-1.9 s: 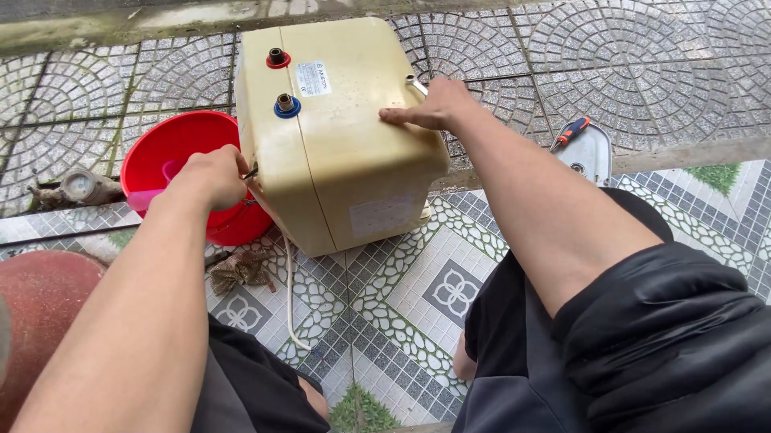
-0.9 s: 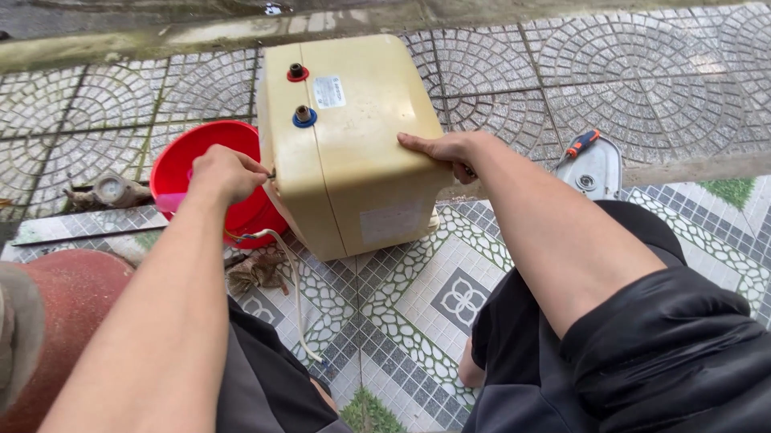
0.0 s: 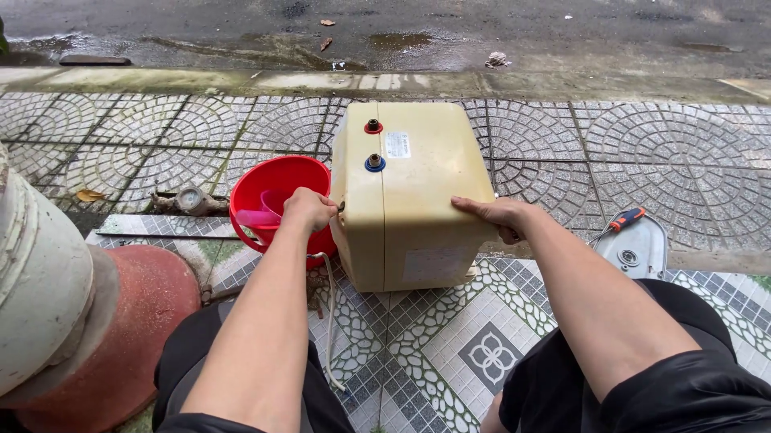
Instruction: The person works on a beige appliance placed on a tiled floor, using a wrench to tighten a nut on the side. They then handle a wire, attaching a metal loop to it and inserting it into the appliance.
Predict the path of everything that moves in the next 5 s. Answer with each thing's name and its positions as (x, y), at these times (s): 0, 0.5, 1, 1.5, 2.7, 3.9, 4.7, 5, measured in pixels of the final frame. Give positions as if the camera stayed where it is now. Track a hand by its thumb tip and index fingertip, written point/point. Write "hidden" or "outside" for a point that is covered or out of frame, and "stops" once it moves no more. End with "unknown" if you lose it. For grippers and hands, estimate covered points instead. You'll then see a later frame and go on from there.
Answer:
white power cable: (331, 289) (336, 288) (328, 291) (333, 296) (339, 302) (351, 297) (340, 295) (342, 298)

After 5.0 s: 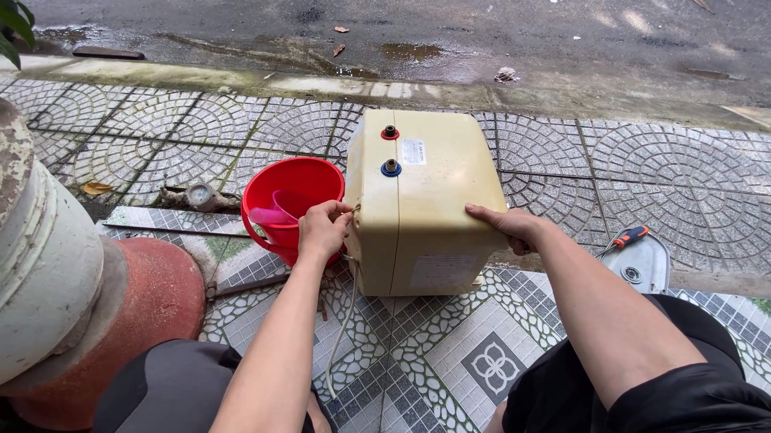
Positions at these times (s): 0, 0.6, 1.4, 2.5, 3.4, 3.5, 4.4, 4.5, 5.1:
silver wrench: hidden hidden hidden hidden (350, 210) (350, 207) (359, 203) (355, 200) (364, 197)
white power cable: (353, 301) (354, 302) (353, 303) (353, 300) (350, 306) (349, 307) (353, 304) (353, 304) (335, 223)
left hand: (349, 217)/(354, 211) (349, 210)/(352, 210) (355, 214)/(359, 210) (350, 214)/(363, 208) (351, 222)/(343, 214) (352, 226)/(346, 219) (349, 248)/(341, 236) (344, 254)/(343, 244) (326, 230)/(334, 221)
right hand: (469, 210)/(497, 231) (469, 210)/(498, 231) (469, 209)/(499, 230) (470, 211)/(500, 229) (357, 223)/(358, 214) (356, 219)/(358, 213) (359, 220)/(366, 218) (358, 218)/(366, 217) (360, 219)/(353, 210)

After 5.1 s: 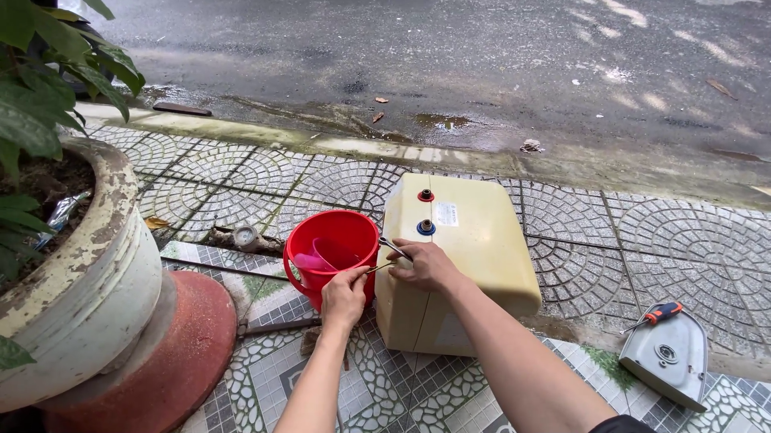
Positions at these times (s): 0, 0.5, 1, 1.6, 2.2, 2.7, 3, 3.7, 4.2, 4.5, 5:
silver wrench: (399, 250) (408, 241) (408, 216) (403, 238) (409, 234) (405, 238) (419, 235) (543, 270) (545, 284) (551, 295) (552, 281)
left hand: (361, 278)/(368, 270) (370, 266)/(376, 263) (368, 265)/(372, 261) (368, 264)/(374, 261) (369, 262)/(375, 258) (376, 264)/(381, 265) (379, 265)/(386, 265) (391, 267)/(392, 267) (384, 278)/(393, 278) (390, 282)/(401, 280) (399, 278)/(402, 274)
right hand: (394, 271)/(387, 261) (397, 266)/(392, 253) (403, 213)/(399, 238) (394, 229)/(392, 247) (397, 229)/(395, 248) (398, 233)/(394, 250) (419, 225)/(409, 238) (515, 253)/(538, 263) (515, 268)/(534, 300) (515, 276)/(542, 304) (512, 277)/(540, 291)

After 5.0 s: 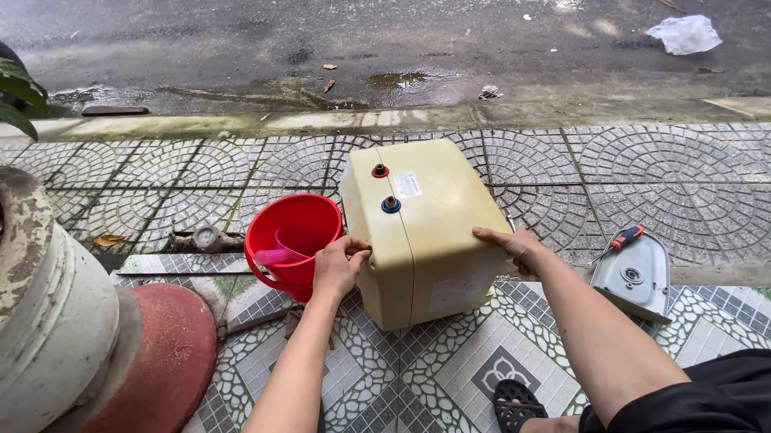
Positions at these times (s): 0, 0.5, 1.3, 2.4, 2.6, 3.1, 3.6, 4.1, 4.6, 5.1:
white power cable: hidden hidden (348, 247) (322, 316) (320, 303) (325, 295) (328, 296) (319, 291) (316, 285) (300, 259)
brown rag: (294, 322) (294, 322) (294, 322) (328, 363) (324, 362) (328, 367) (394, 385) (356, 395) (356, 394) (218, 400)
left hand: (365, 252)/(367, 247) (350, 255)/(364, 242) (342, 255)/(350, 245) (357, 257)/(359, 239) (331, 253)/(324, 241) (334, 312)/(341, 317) (334, 306)/(343, 321) (327, 303)/(333, 314) (343, 355)/(347, 356) (321, 309)/(325, 313)
right hand: (474, 231)/(505, 240) (472, 237)/(503, 249) (471, 238)/(495, 255) stops

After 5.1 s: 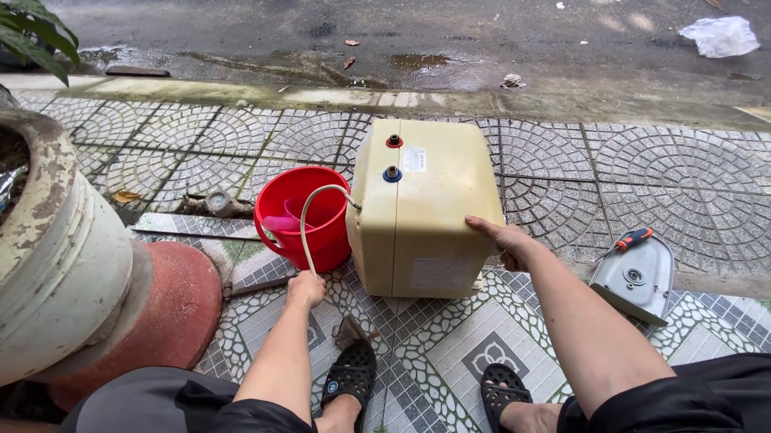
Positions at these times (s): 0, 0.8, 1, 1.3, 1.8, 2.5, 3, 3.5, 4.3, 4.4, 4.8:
silver wrench: hidden hidden hidden hidden hidden hidden hidden hidden (504, 194) (493, 186) (491, 184)
white power cable: (302, 229) (293, 267) (327, 220) (345, 215) (316, 316) (357, 217) (303, 274) (238, 207) (280, 253) (277, 258) (251, 266)
left hand: (318, 278)/(322, 283) (326, 208)/(327, 201) (344, 220)/(347, 211) (347, 215)/(351, 210) (362, 219)/(369, 217) (358, 219)/(354, 213) (353, 219)/(347, 216) (349, 216)/(351, 228) (352, 209)/(354, 210) (351, 209)/(352, 215) (355, 216)/(352, 239)
right hand: (465, 218)/(491, 239) (465, 221)/(492, 240) (467, 223)/(493, 242) (467, 221)/(493, 237) (472, 218)/(495, 232) (473, 218)/(494, 231) (472, 217)/(494, 230) (473, 217)/(494, 231) (469, 223)/(506, 200) (466, 226)/(497, 192) (467, 228)/(496, 194)

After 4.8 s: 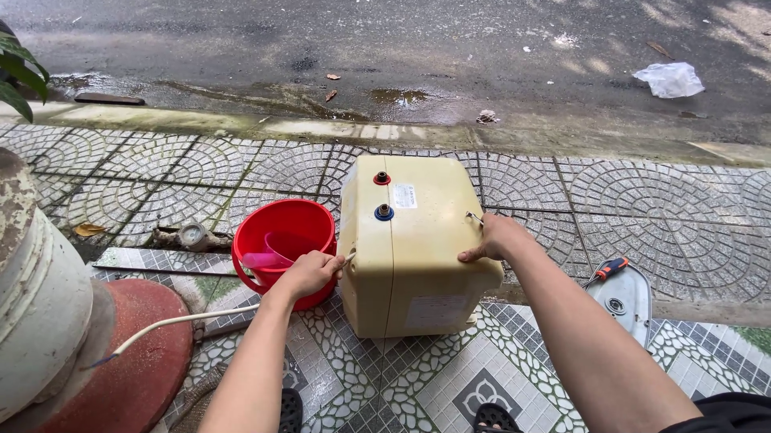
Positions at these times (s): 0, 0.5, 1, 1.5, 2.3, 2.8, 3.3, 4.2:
silver wrench: (478, 221) (479, 222) (479, 222) (477, 221) (480, 223) (497, 240) (471, 239) (426, 237)
white power cable: (229, 312) (225, 307) (335, 251) (218, 303) (251, 301) (229, 279) (247, 276) (214, 313)
left hand: (342, 255)/(339, 279) (342, 264)/(343, 261) (340, 254)/(340, 249) (337, 254)/(340, 264) (340, 247)/(343, 246) (341, 255)/(342, 280) (343, 252)/(346, 247) (338, 261)/(336, 258)
right hand: (457, 265)/(484, 231) (456, 263)/(484, 233) (455, 262)/(483, 232) (456, 262)/(484, 234) (456, 263)/(484, 234) (459, 256)/(491, 247) (461, 256)/(493, 268) (425, 274)/(442, 240)

